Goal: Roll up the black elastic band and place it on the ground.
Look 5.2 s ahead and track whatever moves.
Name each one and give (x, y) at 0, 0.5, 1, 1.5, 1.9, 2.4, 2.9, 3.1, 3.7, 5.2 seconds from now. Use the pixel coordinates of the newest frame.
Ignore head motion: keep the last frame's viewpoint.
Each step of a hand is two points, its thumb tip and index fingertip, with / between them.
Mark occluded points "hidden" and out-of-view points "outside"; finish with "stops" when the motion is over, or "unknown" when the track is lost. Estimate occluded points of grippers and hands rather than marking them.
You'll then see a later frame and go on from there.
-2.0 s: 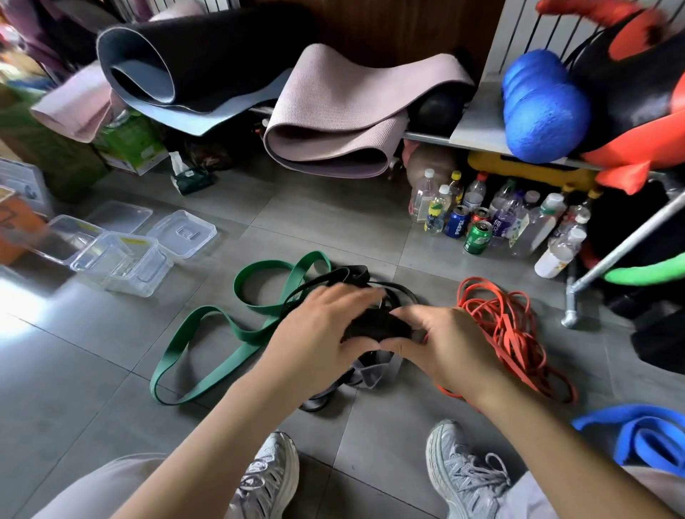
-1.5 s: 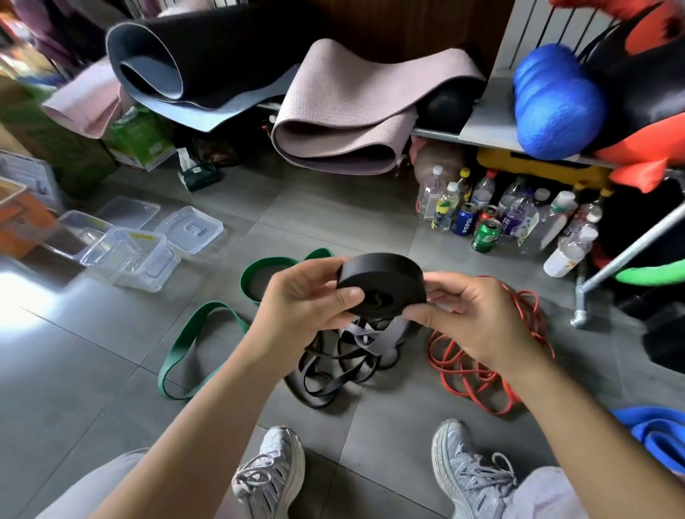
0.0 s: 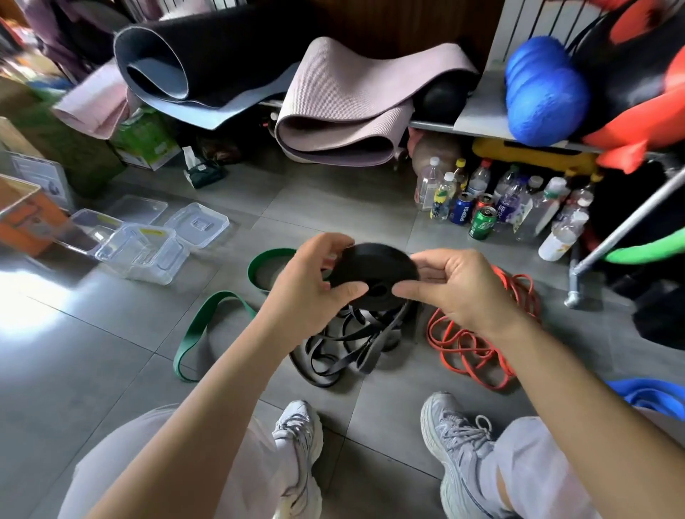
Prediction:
black elastic band: (372, 277) (387, 295) (394, 297) (394, 326) (381, 289) (391, 312) (388, 332) (379, 322) (376, 315) (337, 301)
left hand: (362, 281)/(356, 245) (369, 291)/(378, 259) (381, 314)/(376, 283) (381, 321)/(397, 279) (368, 302)/(351, 253) (375, 304)/(399, 251) (382, 332)/(392, 299) (373, 329)/(379, 299) (360, 322)/(356, 270) (330, 292)/(321, 265)
right hand: (391, 295)/(388, 265) (413, 319)/(405, 283) (422, 314)/(425, 282) (406, 339)/(401, 301) (422, 320)/(426, 271) (396, 319)/(388, 286) (393, 343)/(378, 317) (384, 344)/(381, 310) (389, 333)/(388, 305) (429, 346)/(422, 337)

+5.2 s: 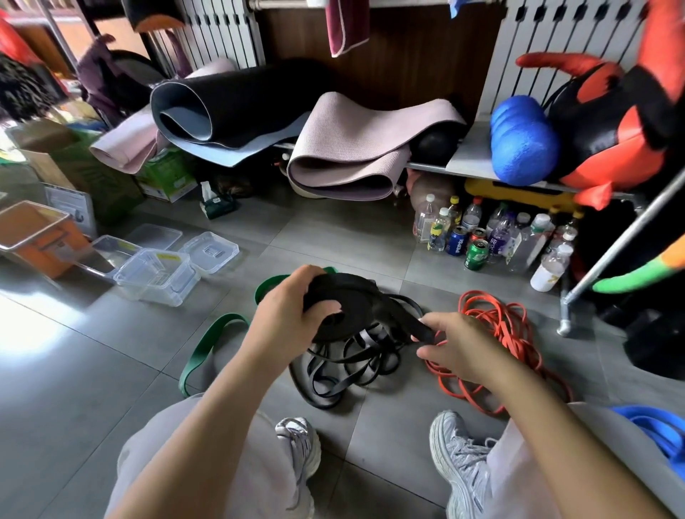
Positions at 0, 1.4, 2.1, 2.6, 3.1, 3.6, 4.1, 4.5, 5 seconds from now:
black elastic band: (340, 307) (375, 343) (380, 342) (374, 312) (403, 352) (390, 320) (397, 327) (417, 281) (420, 282)
left hand: (335, 297)/(328, 275) (373, 339)/(373, 311) (388, 349)/(384, 309) (381, 315)/(368, 293) (397, 345)/(409, 299) (378, 315)/(380, 280) (383, 306)/(368, 257) (393, 318)/(397, 320) (383, 299)/(392, 290)
right hand: (420, 351)/(414, 342) (393, 354)/(387, 332) (402, 352)/(397, 323) (406, 331)/(401, 299) (406, 347)/(405, 321) (429, 317)/(428, 304) (413, 334)/(414, 318) (436, 294)/(437, 287) (437, 301)/(434, 292)

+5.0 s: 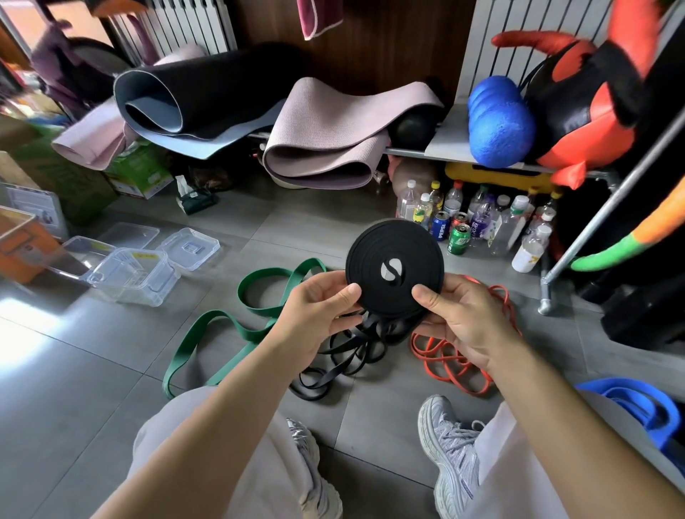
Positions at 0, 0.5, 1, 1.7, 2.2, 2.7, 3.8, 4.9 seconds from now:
black elastic band: (394, 270) (382, 289) (377, 307) (383, 325) (379, 322) (363, 302) (396, 319) (409, 338)
tangled bunch of black elastic bands: (348, 351) (348, 351) (348, 351) (348, 351) (348, 351) (348, 351) (348, 351) (334, 307)
left hand: (357, 289)/(366, 279) (354, 278)/(356, 237) (335, 274)/(353, 276) (360, 287)/(368, 302) (363, 288)/(369, 281) (336, 264)/(348, 266) (384, 296)/(390, 294) (354, 343)/(346, 338)
right hand: (412, 288)/(408, 279) (402, 305)/(402, 292) (392, 321)/(392, 303) (390, 336)/(394, 322) (385, 329)/(387, 303) (399, 313)/(394, 297) (401, 314)/(413, 324) (413, 341)/(422, 354)

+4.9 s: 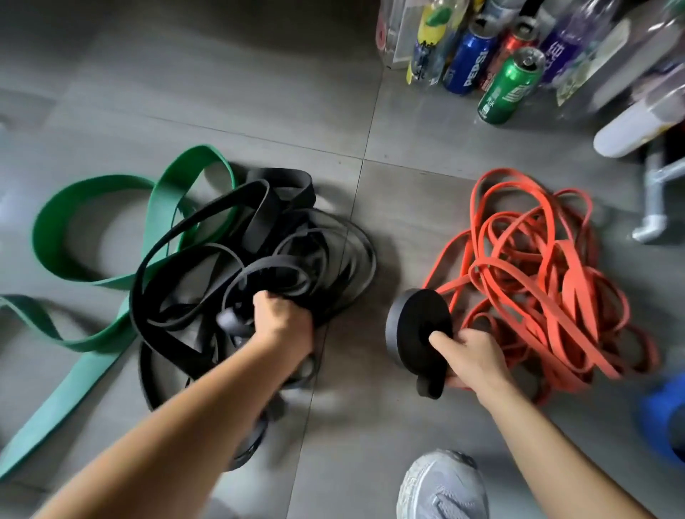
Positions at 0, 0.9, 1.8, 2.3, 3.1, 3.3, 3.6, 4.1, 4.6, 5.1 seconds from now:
black elastic band: (418, 333) (377, 271) stops
black elastic band: hidden hidden hidden hidden hidden hidden hidden (305, 468) (316, 463) outside
tangled bunch of black elastic bands: (248, 289) (158, 333) (150, 332) hidden hidden hidden hidden outside (149, 429) outside
left hand: (306, 332)/(292, 316) (250, 379)/(237, 340) (194, 388)/(171, 389) unknown
right hand: (426, 336)/(442, 360) (389, 281)/(406, 289) (321, 436)/(312, 372) unknown

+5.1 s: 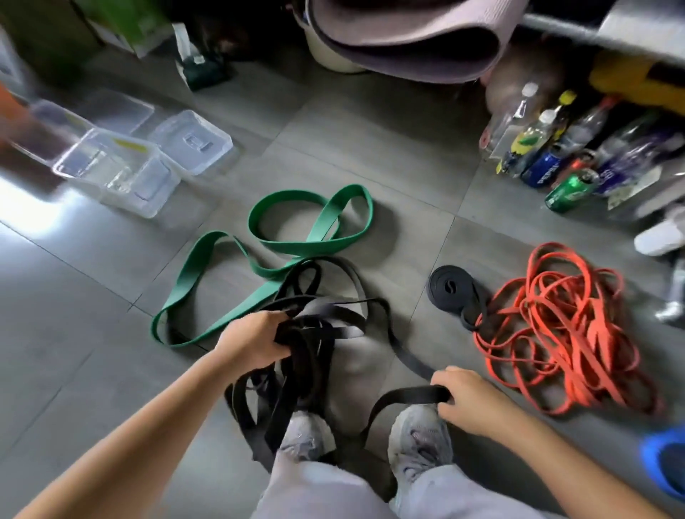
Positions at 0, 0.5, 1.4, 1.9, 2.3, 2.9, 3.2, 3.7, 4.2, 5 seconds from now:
black elastic band: (415, 387) (454, 408) (365, 163) hidden hidden outside hidden hidden hidden outside
tangled bunch of black elastic bands: (296, 353) outside hidden hidden hidden hidden hidden hidden hidden hidden
left hand: (291, 343)/(287, 330) (49, 92)/(11, 77) (302, 213)/(291, 221) (389, 491)/(278, 195) unknown
right hand: (444, 401)/(441, 402) (458, 405)/(502, 416) (339, 394)/(410, 242) unknown

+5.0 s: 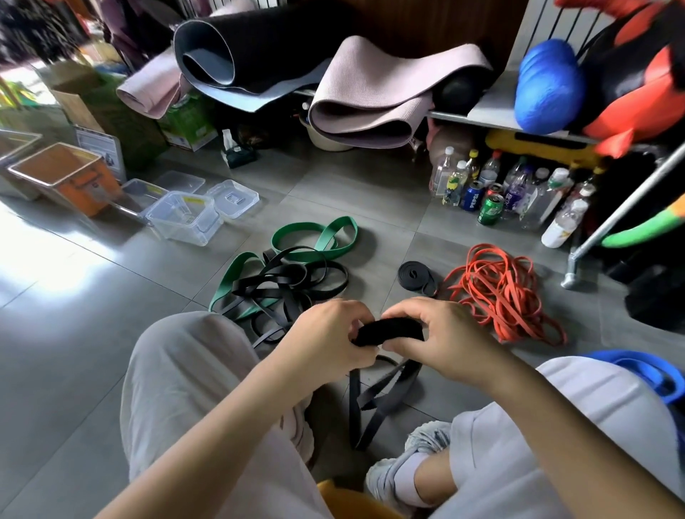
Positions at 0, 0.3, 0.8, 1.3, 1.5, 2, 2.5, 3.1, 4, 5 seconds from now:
black elastic band: (387, 331) (388, 320) (379, 325) (375, 316) (374, 318) (381, 322) (385, 337) (385, 315) (382, 313) (384, 236)
left hand: (375, 343)/(378, 327) (373, 338)/(379, 320) (372, 338)/(381, 314) (368, 326)/(372, 303) (371, 330)/(375, 307) (368, 331)/(379, 308) (384, 351)/(389, 312) (371, 328)/(375, 299) (377, 330)/(376, 296) (377, 241)/(380, 213)
right hand: (382, 342)/(375, 323) (380, 336)/(378, 312) (371, 347)/(364, 323) (375, 342)/(370, 311) (373, 341)/(371, 312) (381, 337)/(373, 313) (386, 347)/(381, 334) (392, 345)/(385, 310) (393, 331)/(386, 304) (393, 267)/(394, 231)

